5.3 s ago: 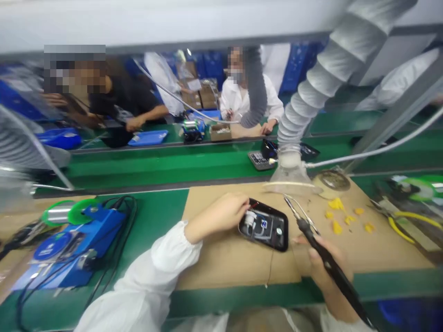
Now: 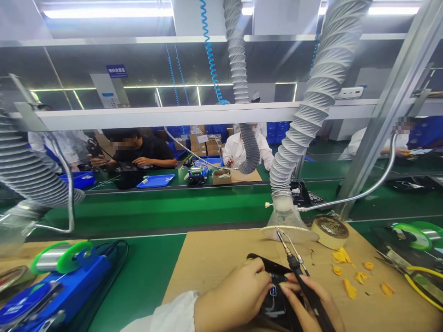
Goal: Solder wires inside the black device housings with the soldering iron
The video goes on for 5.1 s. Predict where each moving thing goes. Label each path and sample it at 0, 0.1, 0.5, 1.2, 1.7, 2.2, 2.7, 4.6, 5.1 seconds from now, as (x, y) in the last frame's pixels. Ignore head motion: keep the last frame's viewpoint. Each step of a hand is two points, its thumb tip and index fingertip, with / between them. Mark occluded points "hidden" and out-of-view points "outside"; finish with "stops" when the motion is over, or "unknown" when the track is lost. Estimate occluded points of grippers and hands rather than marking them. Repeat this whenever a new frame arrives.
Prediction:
black soldering iron with solder feed tube: (302, 281) (305, 283) (301, 282) (296, 284) (294, 283) (294, 283) (289, 283) (321, 297) (315, 294)
left hand: (268, 286)/(266, 291) (266, 278)/(265, 284) (259, 262)/(259, 268) (257, 263)/(255, 266) (268, 296)/(265, 299) (273, 302)/(267, 306) (257, 259)/(256, 268) (258, 274)/(257, 281) (260, 273)/(258, 281)
right hand: (288, 291)/(296, 279) (291, 293)/(299, 280) (294, 291)/(296, 274) (290, 291)/(288, 273) (288, 288)/(285, 271) (288, 287)/(285, 271) (284, 285)/(280, 271) (321, 310)/(311, 287) unknown

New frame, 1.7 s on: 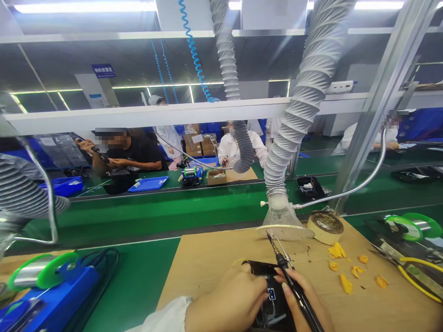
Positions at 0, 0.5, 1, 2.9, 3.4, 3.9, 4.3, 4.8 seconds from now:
black soldering iron with solder feed tube: (291, 281) (292, 281) (286, 281) (318, 295) (312, 292) (305, 289) (303, 288) (302, 283)
left hand: (265, 297)/(262, 300) (270, 303)/(264, 308) (253, 259)/(253, 269) (255, 275)/(254, 281) stops
right hand: (286, 287)/(282, 270) (285, 285)/(282, 269) (281, 284)/(277, 270) (318, 308)/(308, 286) unknown

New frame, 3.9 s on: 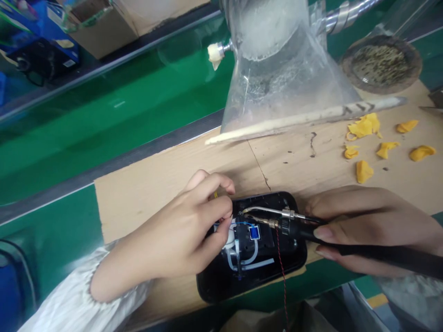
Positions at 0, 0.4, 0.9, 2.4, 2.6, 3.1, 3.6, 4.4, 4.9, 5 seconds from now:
black soldering iron with solder feed tube: (322, 234) (319, 234) (320, 234) (332, 235) (333, 235) (334, 235) outside outside (414, 259) (400, 259)
black device housing with wires: (251, 246) (251, 247) (252, 246) (254, 246) (254, 246) (254, 246) (253, 257) (258, 257) (253, 249) (254, 248)
left hand: (226, 217)/(225, 229) (225, 217)/(225, 229) (225, 217)/(226, 228) (225, 216)/(226, 226) (225, 216)/(227, 227) (225, 217)/(227, 227) (226, 218)/(226, 216) (262, 230)/(255, 222) (264, 215)/(250, 215) (266, 216)/(252, 214)
right hand: (322, 249)/(318, 250) (321, 249)/(314, 247) (322, 248)/(314, 249) (334, 246)/(330, 239) (335, 245)/(332, 240) (340, 251)/(334, 232) outside unknown

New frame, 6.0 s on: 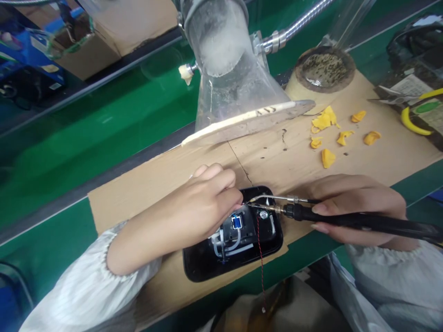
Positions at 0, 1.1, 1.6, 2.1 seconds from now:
black soldering iron with solder feed tube: hidden (315, 215) (320, 216) (326, 218)

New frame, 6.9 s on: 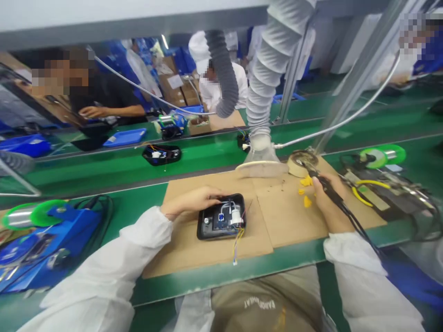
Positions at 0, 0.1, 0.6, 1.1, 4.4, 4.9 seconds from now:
black soldering iron with solder feed tube: hidden (334, 192) (333, 194) (331, 191) hidden (305, 195)
left hand: (221, 205)/(231, 199) (226, 200)/(234, 197) (260, 227)/(252, 232) (246, 243)/(240, 247) (259, 231)/(261, 230) (246, 200)/(248, 208)

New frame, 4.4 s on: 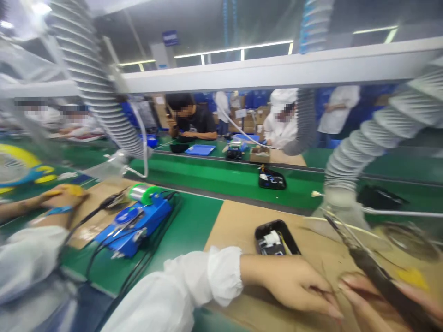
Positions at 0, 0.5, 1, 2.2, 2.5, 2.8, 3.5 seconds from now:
black soldering iron with solder feed tube: hidden outside hidden outside (353, 315) (337, 310) (321, 293)
black device housing with wires: (278, 249) (278, 249) (278, 249) (283, 261) (282, 260) (280, 258) (279, 259)
left hand: (345, 327)/(341, 322) (329, 269)/(326, 278) (298, 231)/(311, 222) (292, 240)/(284, 242) (285, 242)/(276, 244) (285, 242)/(273, 241) (283, 240)/(273, 241)

